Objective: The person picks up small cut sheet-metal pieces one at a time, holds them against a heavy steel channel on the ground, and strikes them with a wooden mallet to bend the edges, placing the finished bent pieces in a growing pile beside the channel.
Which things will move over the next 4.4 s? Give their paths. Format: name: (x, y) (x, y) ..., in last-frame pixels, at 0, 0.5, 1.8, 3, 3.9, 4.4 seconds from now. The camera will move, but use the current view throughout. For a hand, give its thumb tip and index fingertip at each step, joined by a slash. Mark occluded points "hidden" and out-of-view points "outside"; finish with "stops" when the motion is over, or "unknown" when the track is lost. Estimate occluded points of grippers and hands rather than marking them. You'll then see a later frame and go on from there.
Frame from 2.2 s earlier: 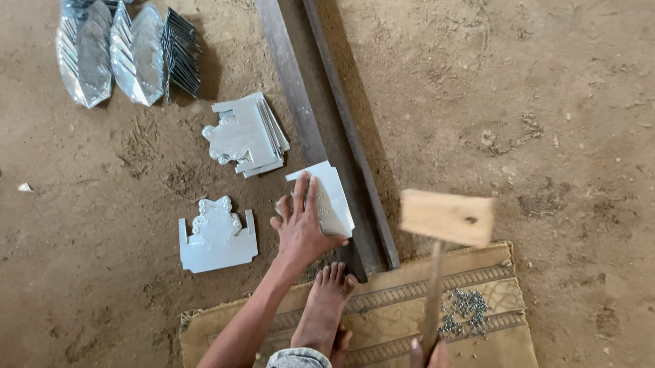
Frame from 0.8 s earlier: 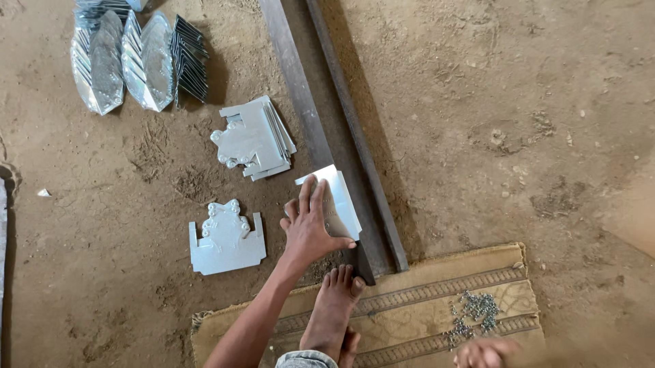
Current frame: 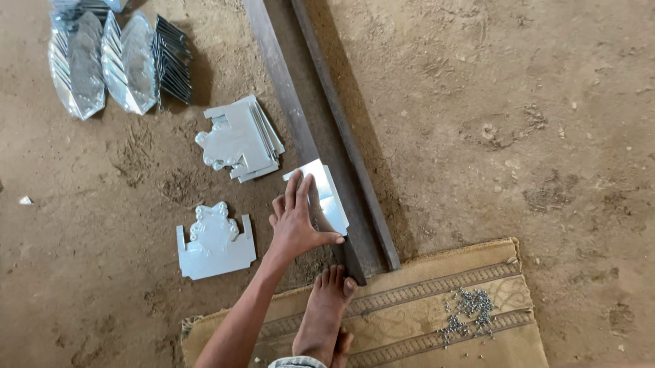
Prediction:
wooden mallet: (473, 193) (530, 169) (373, 226) (385, 174) (440, 225) (439, 223)
cut sheet-metal piece with embossed tab: (320, 199) (323, 201) (318, 199) (320, 200) (235, 227) (233, 144)
left hand: (341, 245)/(309, 178) (343, 242)/(309, 175) (336, 240)/(306, 175) (334, 241)/(307, 177) (212, 238)/(227, 237) (210, 162)/(188, 141)
right hand: (594, 350)/(582, 326) (459, 296)/(458, 287) (463, 330)/(458, 321) (408, 272)/(406, 271) (419, 306)/(430, 311) (419, 304)/(429, 307)

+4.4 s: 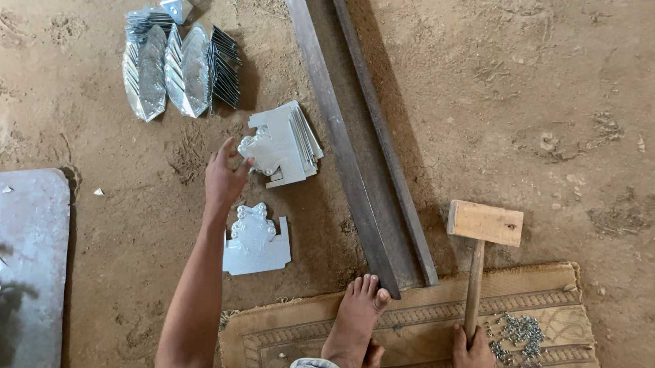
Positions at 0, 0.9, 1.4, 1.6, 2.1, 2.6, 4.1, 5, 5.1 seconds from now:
wooden mallet: (483, 237) (486, 235) (490, 235) (491, 232) (504, 218) outside (623, 175) (496, 249) (496, 249)
cut sheet-metal piece with embossed tab: (256, 244) (269, 245) (368, 203) (377, 201) (378, 195) (377, 194) (377, 194) (315, 235) (311, 241)
left hand: (252, 162)/(234, 142) (256, 238)/(253, 222) (345, 199)/(342, 176) (358, 201)/(355, 177) (361, 188)/(361, 173) (361, 188)/(360, 174) (359, 189)/(355, 174) (335, 267)/(313, 238) (337, 272)/(308, 236)
right hand: (456, 322)/(466, 326) (458, 320)/(474, 322) (464, 321)/(470, 326) (470, 319)/(462, 320) (475, 318)/(477, 320) (476, 300)/(473, 300) (497, 331)/(503, 311) (422, 290)/(424, 277) (372, 273)/(374, 256)

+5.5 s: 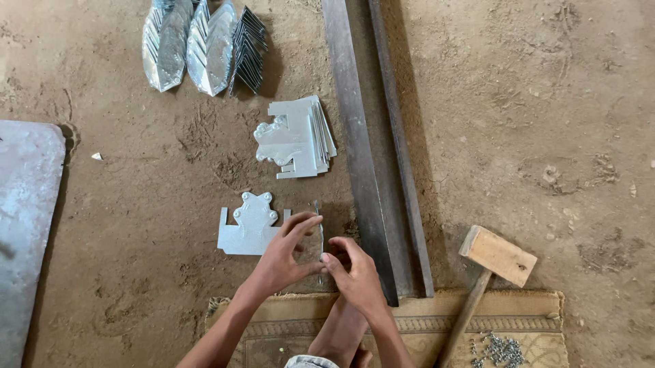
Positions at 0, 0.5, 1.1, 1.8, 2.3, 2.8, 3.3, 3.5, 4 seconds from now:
wooden mallet: (490, 269) (490, 269) (490, 269) (490, 269) (490, 269) (490, 269) (490, 269) (491, 268) (535, 234)
cut sheet-metal piece with embossed tab: (319, 241) (325, 243) (326, 242) (332, 239) (364, 225) (357, 221) (363, 220) stops
cut sheet-metal piece with embossed tab: hidden (321, 243) (320, 242) (295, 235) (288, 239) stops
left hand: (327, 268)/(320, 216) (330, 271)/(325, 217) (332, 269)/(325, 220) (299, 251)/(310, 223) (332, 222)/(329, 207) (370, 269)/(357, 200) stops
right hand: (326, 257)/(330, 244) (330, 255)/(334, 242) (331, 255)/(336, 241) (347, 253)/(348, 240) (411, 255)/(404, 244) (390, 231)/(390, 223) (444, 304)/(463, 297) (441, 341)/(469, 339) (457, 347)/(454, 350)

